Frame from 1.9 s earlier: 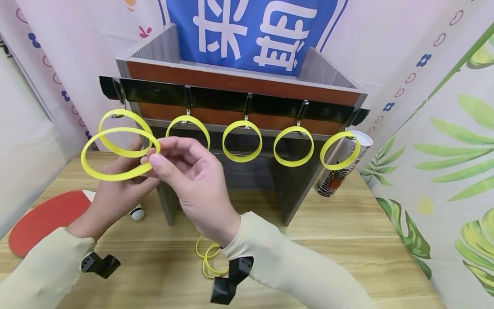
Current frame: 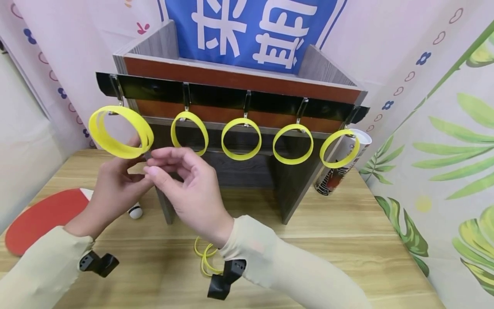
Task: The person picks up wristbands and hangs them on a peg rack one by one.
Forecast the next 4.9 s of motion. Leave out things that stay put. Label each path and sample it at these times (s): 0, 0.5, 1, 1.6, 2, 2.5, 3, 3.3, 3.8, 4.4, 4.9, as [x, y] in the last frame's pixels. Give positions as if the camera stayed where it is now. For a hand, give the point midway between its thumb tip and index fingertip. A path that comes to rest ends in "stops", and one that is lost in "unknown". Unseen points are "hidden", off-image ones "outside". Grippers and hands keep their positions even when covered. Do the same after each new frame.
yellow silicone wristband: hidden [245, 244] [245, 244] [245, 242] [246, 244] [246, 243] [245, 239] [238, 235] [222, 226] [197, 175] [180, 141]
right hand: [145, 163] [176, 195] [219, 217] [246, 234] [248, 236] [247, 232] [247, 230] [244, 225] [230, 214] [214, 172] [199, 145]

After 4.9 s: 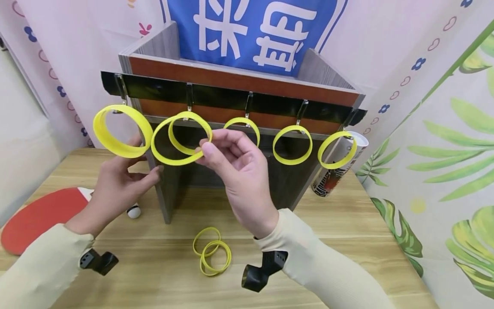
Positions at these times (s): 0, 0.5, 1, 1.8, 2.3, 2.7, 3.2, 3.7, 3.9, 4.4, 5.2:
yellow silicone wristband: [216, 255] [216, 255] [216, 255] [216, 255] [216, 255] [217, 257] [220, 257] [222, 253] [222, 251] [222, 237] [234, 190]
right hand: [201, 144] [199, 143] [199, 151] [211, 199] [215, 245] [218, 248] [222, 246] [223, 242] [224, 239] [226, 228] [245, 183]

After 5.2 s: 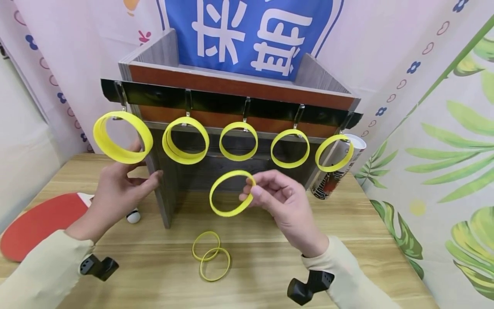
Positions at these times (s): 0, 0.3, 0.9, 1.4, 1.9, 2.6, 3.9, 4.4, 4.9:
yellow silicone wristband: [232, 193] [244, 166] [245, 146] [242, 146] [238, 147] [243, 146] stops
right hand: [243, 187] [257, 165] [259, 149] [252, 152] [246, 158] [230, 189] [215, 253] stops

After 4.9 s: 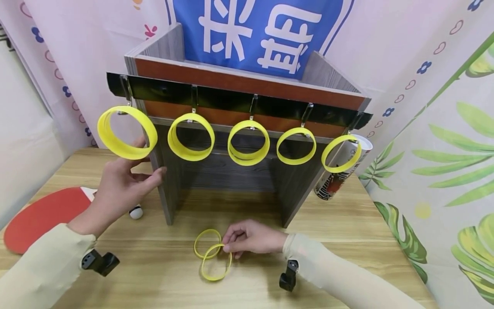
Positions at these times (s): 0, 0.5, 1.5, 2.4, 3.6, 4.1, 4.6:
yellow silicone wristband: [216, 262] [233, 245] [299, 159] [297, 148] stops
right hand: [219, 249] [238, 231] [312, 159] [308, 152] [296, 168] [260, 200] [226, 227]

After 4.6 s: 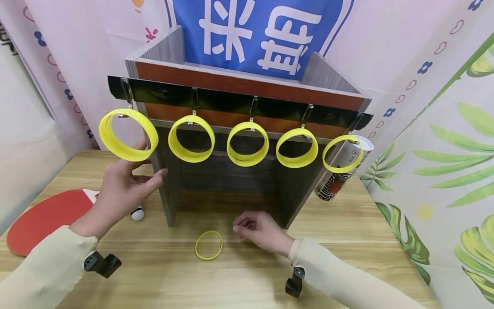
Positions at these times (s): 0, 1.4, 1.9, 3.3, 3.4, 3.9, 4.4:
yellow silicone wristband: [208, 245] [209, 246] [207, 248] [271, 222] [279, 216] [333, 179] [362, 152]
right hand: [227, 229] [211, 235] [208, 237] [279, 208] [289, 202] [344, 171] [371, 151]

